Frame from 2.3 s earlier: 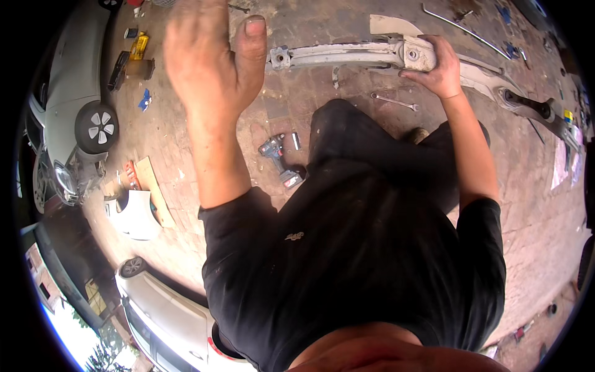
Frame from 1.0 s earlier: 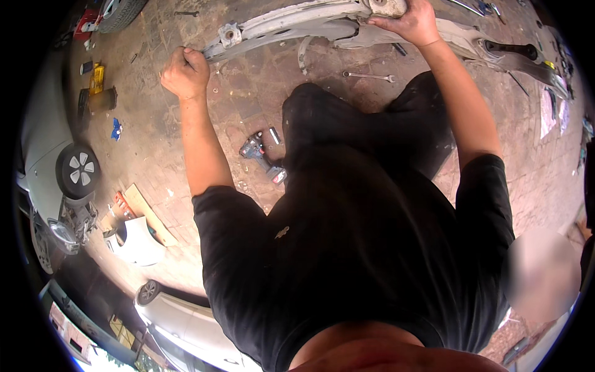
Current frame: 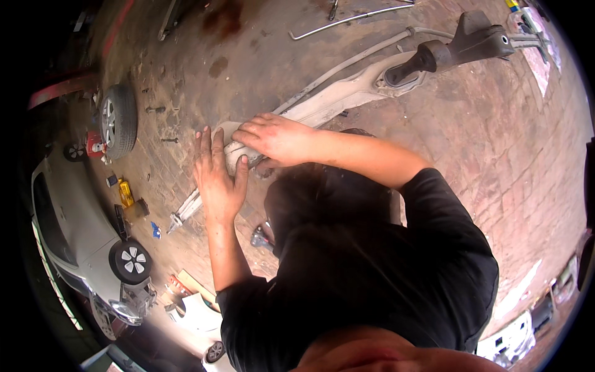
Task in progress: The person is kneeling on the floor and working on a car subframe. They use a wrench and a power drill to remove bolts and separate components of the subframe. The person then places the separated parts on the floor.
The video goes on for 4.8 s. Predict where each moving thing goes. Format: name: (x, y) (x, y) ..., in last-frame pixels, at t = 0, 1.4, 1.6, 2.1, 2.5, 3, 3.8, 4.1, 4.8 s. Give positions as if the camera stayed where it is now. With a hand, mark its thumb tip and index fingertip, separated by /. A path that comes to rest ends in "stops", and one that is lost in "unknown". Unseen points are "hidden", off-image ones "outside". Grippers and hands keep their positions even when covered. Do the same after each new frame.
grey car subframe with control arms: (321, 107) (356, 98) (366, 92) (358, 98) (353, 101) (351, 106) (349, 102) stops
L-shaped steel socket wrench: (321, 29) (321, 29) (321, 29) (332, 37) (332, 41) (334, 34) (327, 56) (297, 47) (317, 83)
straight steel extension tube: (386, 10) (386, 10) (386, 10) (384, 6) (384, 13) (384, 15) (372, 34) (389, 15) (359, 80)
left hand: (238, 155)/(219, 134) (324, 34)/(312, 22) (319, 47)/(306, 31) (305, 56)/(302, 52) (321, 56)/(310, 62) (337, 38)/(328, 43) (337, 56)/(330, 62) (310, 42)/(306, 55) (344, 83)/(327, 87)
right hand: (263, 165)/(241, 136) (399, 106)/(404, 77) (396, 107)/(403, 78) (401, 110)/(402, 79) (401, 106)/(401, 78) (400, 112)/(401, 83) (399, 107)/(402, 78) stops

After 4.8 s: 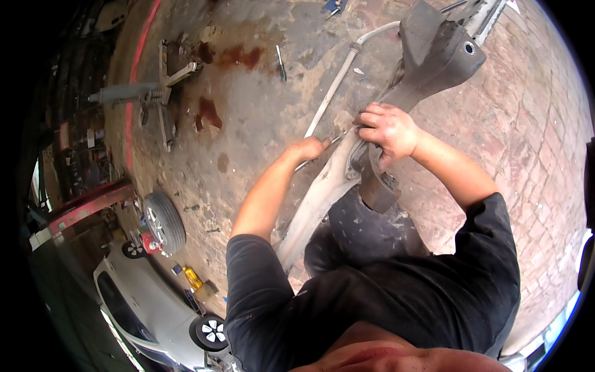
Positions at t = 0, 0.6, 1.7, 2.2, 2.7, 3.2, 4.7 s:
grey car subframe with control arms: (325, 189) (327, 189) (323, 193) (313, 182) (304, 173) (307, 161) (307, 154)
L-shaped steel socket wrench: (302, 165) (244, 191) (243, 195) (164, 278) (224, 338) (244, 313) (276, 319)
straight steel extension tube: (340, 136) (310, 143) (304, 142) stops
left hand: (329, 145)/(318, 154) (272, 173)/(273, 178) (238, 127)/(232, 126) (121, 270)/(117, 256) outside/(209, 367) (270, 336)/(262, 326) (290, 312)/(302, 313)
right hand: (380, 167)/(366, 135) (375, 169)/(366, 136) (372, 162)/(366, 132) (369, 135)/(354, 102) (365, 103)/(347, 85) (362, 92)/(352, 74) (365, 83)/(360, 66)

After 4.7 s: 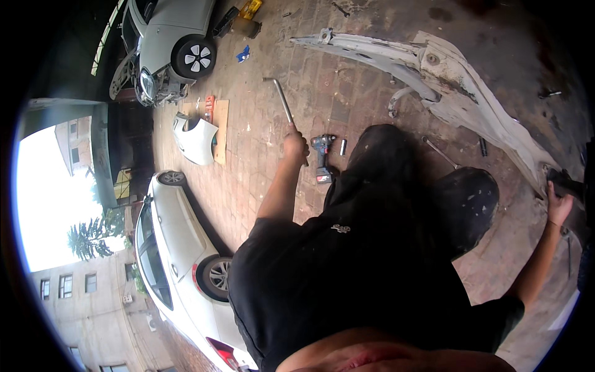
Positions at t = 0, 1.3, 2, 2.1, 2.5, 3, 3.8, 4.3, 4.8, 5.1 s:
grey car subframe with control arms: (483, 112) (488, 120) (478, 134) (474, 140) (478, 144) (461, 145) (444, 141) (428, 114) (430, 100) (423, 104)
L-shaped steel socket wrench: (286, 110) (335, 113) stops
left hand: (291, 122)/(298, 138) (327, 32)/(328, 36) (311, 74)/(313, 74) (309, 84)/(312, 84) (314, 87)/(316, 85) (320, 90)/(319, 88) (293, 95)/(307, 89) (294, 99)/(296, 108) (296, 89)/(298, 99) (307, 60)/(308, 68)
right hand: (552, 184)/(561, 181) (551, 190)/(564, 182) (546, 202)/(560, 192) (540, 206)/(558, 194) (542, 206)/(560, 201) (443, 117)/(471, 96) (451, 136)/(480, 113) (443, 165)/(475, 141) (447, 168)/(481, 143) (451, 164)/(485, 134)

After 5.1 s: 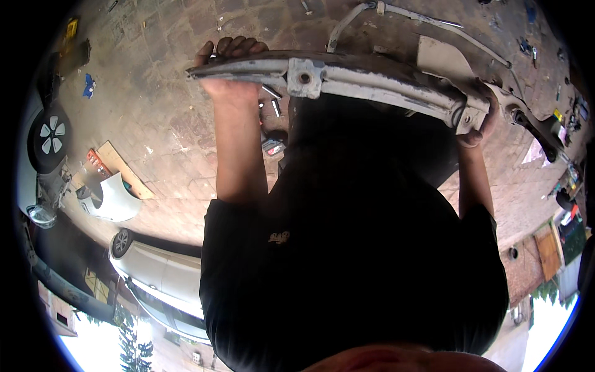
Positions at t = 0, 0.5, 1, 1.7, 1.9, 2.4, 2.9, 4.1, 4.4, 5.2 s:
grey car subframe with control arms: (470, 104) (485, 127) (480, 109) (471, 121) (473, 126) (471, 137) (416, 130) (436, 153) (415, 128) (412, 119)
left hand: (205, 45)/(217, 56) (213, 105)/(225, 112) (196, 94)/(209, 92) (186, 117)/(195, 107) (190, 120)/(201, 109) (200, 134)/(213, 120) (192, 147)/(208, 137) (247, 170)/(256, 152) (260, 165)/(267, 151) (273, 155)/(280, 148)
right hand: (475, 138)/(485, 87) (473, 134)/(483, 86) (470, 113)/(476, 72) (450, 97)/(467, 74) (452, 111)/(471, 90) (457, 117)/(479, 98) (470, 129)/(483, 104) (471, 173)/(463, 172) (441, 158)/(434, 160) (439, 156)/(448, 155)

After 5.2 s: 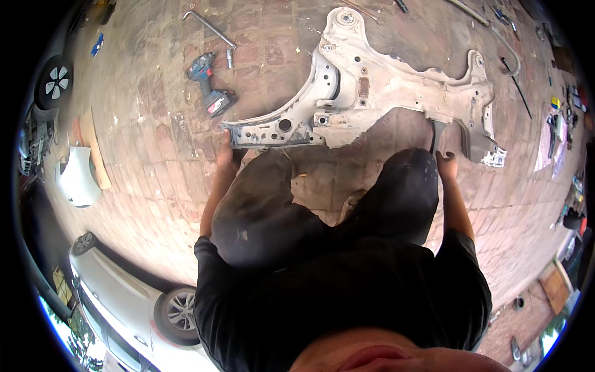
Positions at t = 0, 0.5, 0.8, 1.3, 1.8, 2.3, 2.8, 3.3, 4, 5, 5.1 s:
grey car subframe with control arms: (395, 88) (392, 83) (391, 82) (392, 85) (387, 86) (384, 85) (382, 95) (386, 98) (388, 89) stops
left hand: (226, 130)/(238, 130) (234, 153)/(226, 146) (222, 168)/(212, 160) (271, 127)/(262, 109) (278, 128)/(269, 121) (277, 117)/(269, 106) (265, 142)/(264, 107) (257, 141)/(259, 108) (260, 150)/(256, 119) (269, 134)/(259, 129) (269, 136)/(259, 131)
right hand: (437, 150)/(447, 152) (386, 102)/(411, 76) (383, 102)/(409, 76) (349, 119)/(373, 87) (334, 142)/(354, 113) (335, 131)/(359, 106) (341, 128)/(374, 126) (364, 127)/(353, 123) (354, 127)/(347, 126) (357, 131)/(349, 133) (358, 132)/(350, 134)

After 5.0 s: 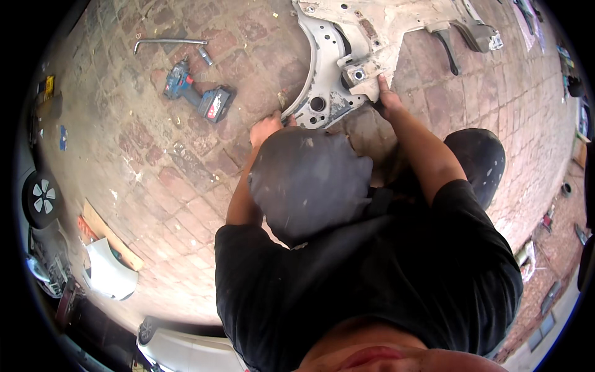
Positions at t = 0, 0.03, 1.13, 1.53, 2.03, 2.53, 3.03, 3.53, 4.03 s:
grey car subframe with control arms: (390, 20) (392, 21) (390, 19) (390, 21) (384, 46) (383, 41) (382, 35) stops

